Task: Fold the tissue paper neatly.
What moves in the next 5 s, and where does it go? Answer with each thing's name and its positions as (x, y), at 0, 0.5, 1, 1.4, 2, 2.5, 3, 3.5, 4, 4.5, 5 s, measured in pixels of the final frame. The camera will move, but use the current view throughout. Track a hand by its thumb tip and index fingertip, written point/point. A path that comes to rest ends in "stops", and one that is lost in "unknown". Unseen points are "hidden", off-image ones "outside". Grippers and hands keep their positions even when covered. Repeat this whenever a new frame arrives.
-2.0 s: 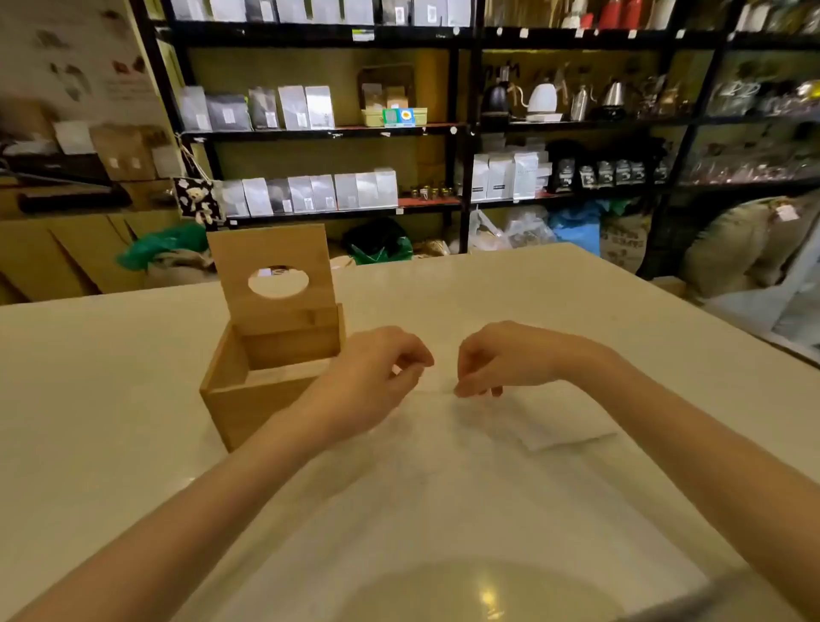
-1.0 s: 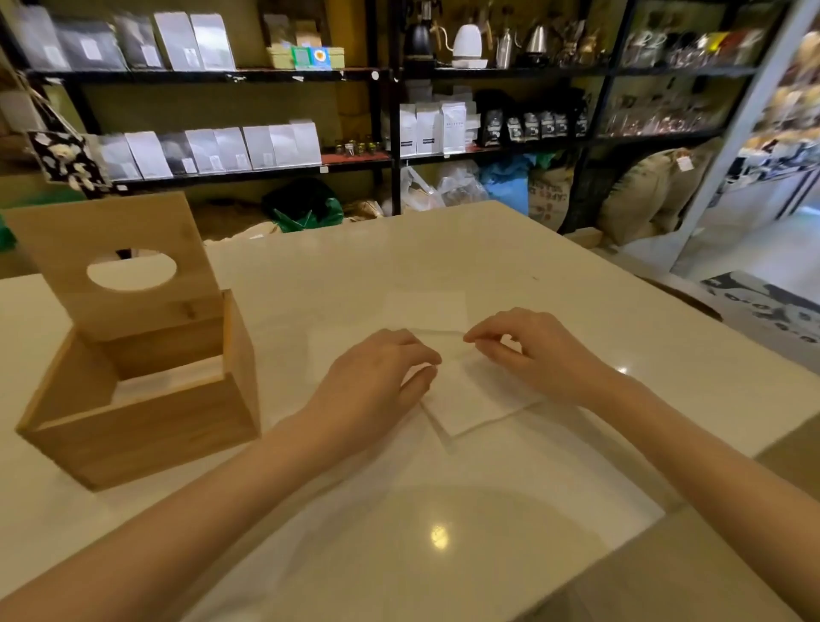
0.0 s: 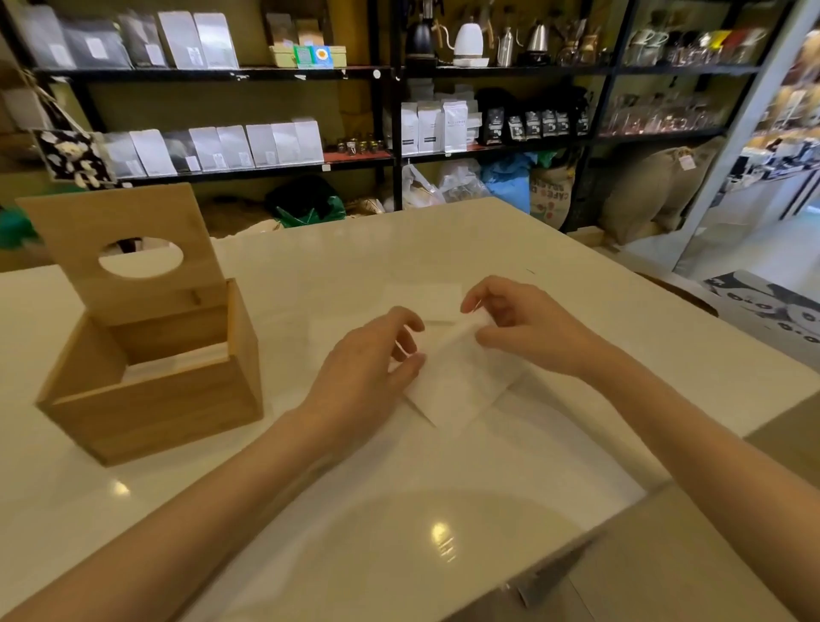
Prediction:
white folded tissue: (459, 375) (368, 368) (344, 406) (343, 402) (344, 408) (338, 416) (338, 416) (338, 416) (338, 416) (338, 416) hidden
white folded tissue: (343, 337) (343, 337) (343, 337) (343, 337) (343, 337) (343, 337) (343, 337) (354, 330) (302, 263) (334, 359) (340, 412)
left hand: (422, 347)/(425, 325) (307, 323)/(318, 315) (283, 357)/(301, 351) (272, 364)/(289, 362) (274, 390)/(289, 392) (336, 339)/(344, 325) (336, 317)/(338, 305) (336, 317)/(333, 315) (297, 232)/(302, 228) (282, 323)/(292, 319) (261, 366)/(287, 370)
right hand: (473, 336)/(459, 316) (414, 311)/(404, 308) (380, 366)/(380, 366) (380, 366)/(381, 362) (378, 378)/(375, 376) (385, 304)/(377, 290) (364, 315)/(353, 301) (362, 316)/(357, 309) (351, 255)/(349, 259) (373, 307)/(364, 307) (368, 355)/(361, 357)

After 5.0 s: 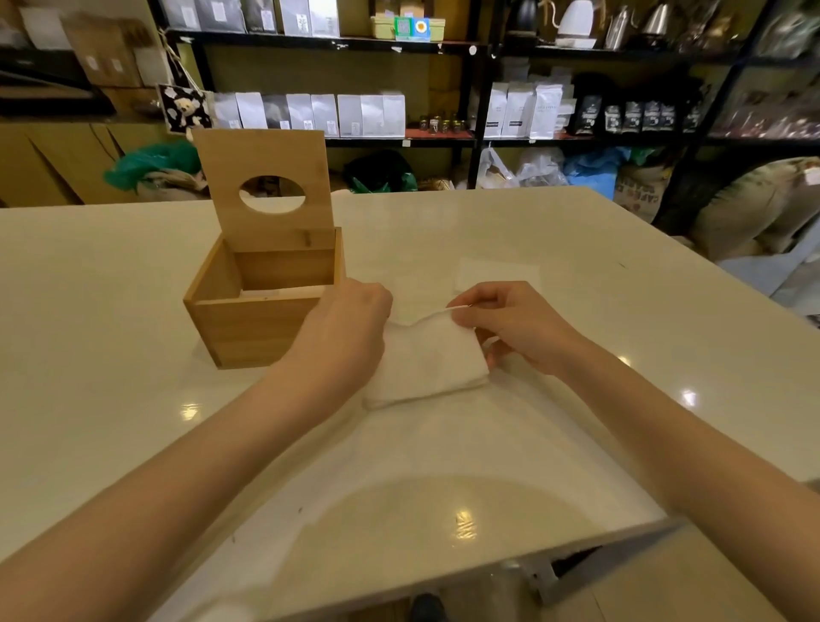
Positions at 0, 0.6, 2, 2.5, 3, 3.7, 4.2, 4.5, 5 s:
white folded tissue: (427, 359) (428, 363) (421, 377) (421, 377) hidden hidden hidden hidden hidden
white folded tissue: (498, 273) (498, 273) (512, 254) (474, 283) (435, 344) (437, 353) (424, 363) stops
left hand: (360, 306)/(378, 315) (396, 304)/(408, 287) (467, 223)/(468, 225) (426, 246)/(432, 247) (382, 297)/(390, 306) (377, 312)/(378, 331) (365, 330)/(369, 343) (374, 333)/(369, 351) (384, 339)/(370, 347)
right hand: (454, 315)/(447, 315) (452, 329)/(449, 298) (532, 228)/(530, 226) (490, 248)/(486, 242) (457, 309)/(454, 310) (451, 303)/(448, 305) (445, 332)/(438, 327) (441, 327)/(426, 301) (451, 342)/(440, 336)

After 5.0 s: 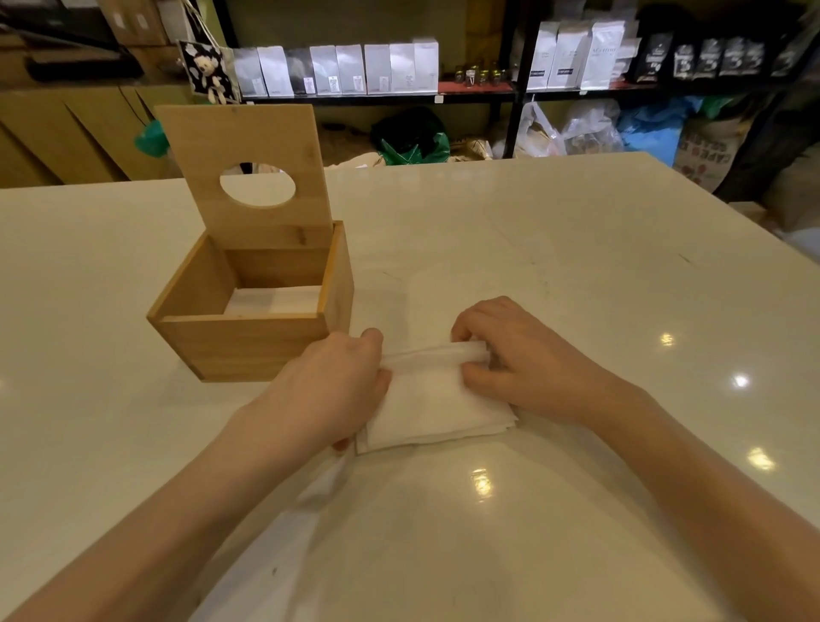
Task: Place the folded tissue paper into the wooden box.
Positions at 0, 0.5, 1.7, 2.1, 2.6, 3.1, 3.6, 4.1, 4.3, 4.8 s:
white folded tissue: (433, 395) (441, 338) (261, 279) (283, 299) (290, 318) (294, 321) (294, 324) (276, 315) stops
left hand: (386, 356)/(372, 364) (415, 329)/(403, 332) (231, 255)/(225, 255) (250, 271)/(244, 275) (244, 281)/(236, 293) (268, 303)/(255, 311) (263, 312)/(247, 322) (252, 256)/(249, 354) (255, 257)/(247, 357) (256, 265)/(237, 364)
right hand: (464, 366)/(453, 353) (470, 302)/(460, 303) (308, 257)/(313, 257) (330, 261)/(332, 268) (349, 268)/(343, 275) (329, 291)/(322, 280) (344, 289)/(345, 296) (289, 231)/(334, 333) (289, 240)/(337, 333) (288, 238)/(333, 321)

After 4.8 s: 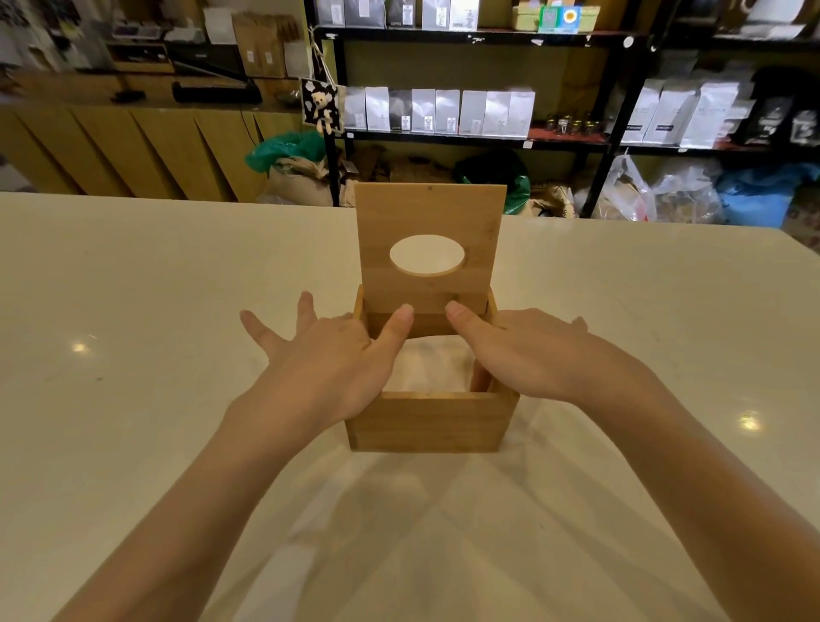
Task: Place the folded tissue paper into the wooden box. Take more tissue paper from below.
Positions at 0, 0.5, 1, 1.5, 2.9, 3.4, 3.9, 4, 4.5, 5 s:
stack of white tissues: hidden hidden hidden hidden (410, 553) (410, 567) (411, 585) (411, 586) outside outside
stack of white tissues: hidden hidden hidden hidden (447, 555) (454, 558) (458, 566) (460, 571) outside outside
left hand: (411, 317)/(370, 404) (445, 262)/(416, 238) (586, 492)/(554, 337) outside unknown
right hand: (447, 297)/(468, 378) (505, 262)/(502, 241) (598, 446)/(649, 327) outside unknown

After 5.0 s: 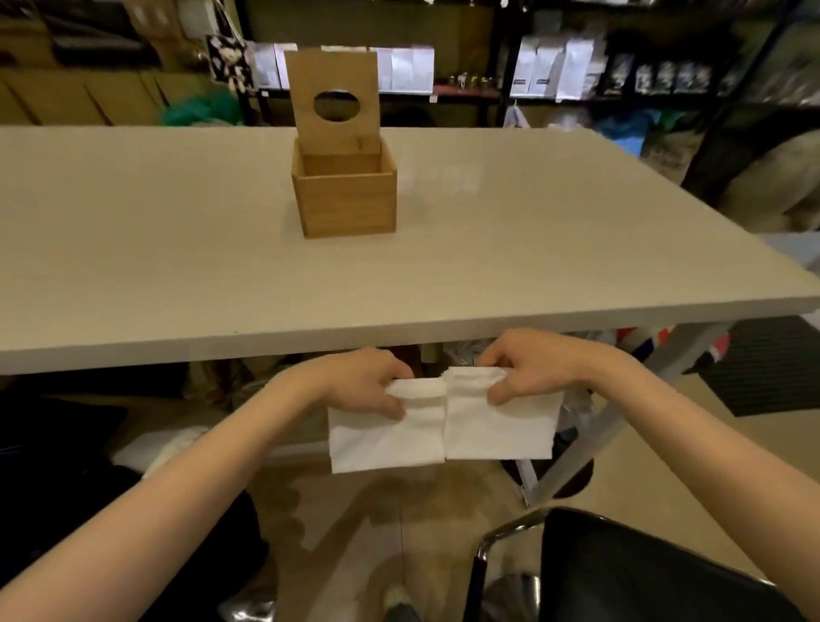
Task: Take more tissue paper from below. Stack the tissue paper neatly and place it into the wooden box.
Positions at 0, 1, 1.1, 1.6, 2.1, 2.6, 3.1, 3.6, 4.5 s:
stack of white tissues: (387, 427) (371, 257) (370, 256) (372, 265) stops
stack of white tissues: (500, 415) (470, 251) (469, 250) (471, 247) (469, 247) (478, 229) (436, 101) (364, 205) (366, 235)
left hand: (411, 411)/(414, 408) (386, 242)/(392, 238) (385, 242)/(396, 231) (461, 225)/(463, 184) (456, 231)/(457, 229) (469, 216)/(468, 216) (410, 98)/(406, 73) (332, 195)/(339, 192) (339, 228)/(336, 236)
right hand: (484, 397)/(490, 399) (451, 233)/(454, 237) (448, 233)/(443, 234) (479, 205)/(465, 175) (481, 240)/(478, 231) (492, 219)/(496, 220) (462, 112)/(462, 79) (393, 198)/(380, 188) (389, 233)/(388, 227)

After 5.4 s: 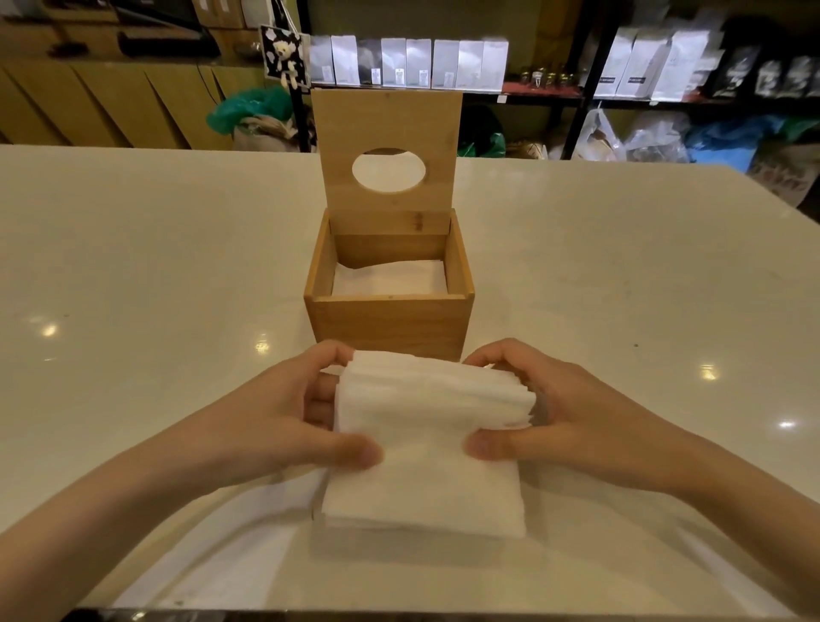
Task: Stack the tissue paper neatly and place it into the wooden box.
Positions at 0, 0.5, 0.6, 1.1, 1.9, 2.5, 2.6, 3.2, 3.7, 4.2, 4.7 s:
stack of white tissues: (429, 442) (446, 286) (432, 219) (380, 210) (397, 259) (394, 268) (394, 268) (393, 264) (397, 269) (395, 275) (394, 278)
left hand: (380, 470)/(388, 382) (377, 345)/(416, 211) (357, 231)/(394, 166) (346, 185)/(359, 204) (368, 245)/(350, 237) (374, 257)/(337, 264) (376, 245)/(333, 268) (355, 319)/(356, 276) (375, 287)/(365, 236) (369, 291)/(350, 255) (378, 311)/(342, 277)
right hand: (462, 448)/(454, 381) (529, 325)/(498, 281) (509, 265)/(477, 211) (435, 196)/(428, 219) (428, 237)/(441, 241) (420, 239)/(430, 250) (422, 252)/(436, 257) (414, 263)/(400, 218) (431, 278)/(411, 229) (444, 281)/(435, 260) (386, 293)/(421, 262)

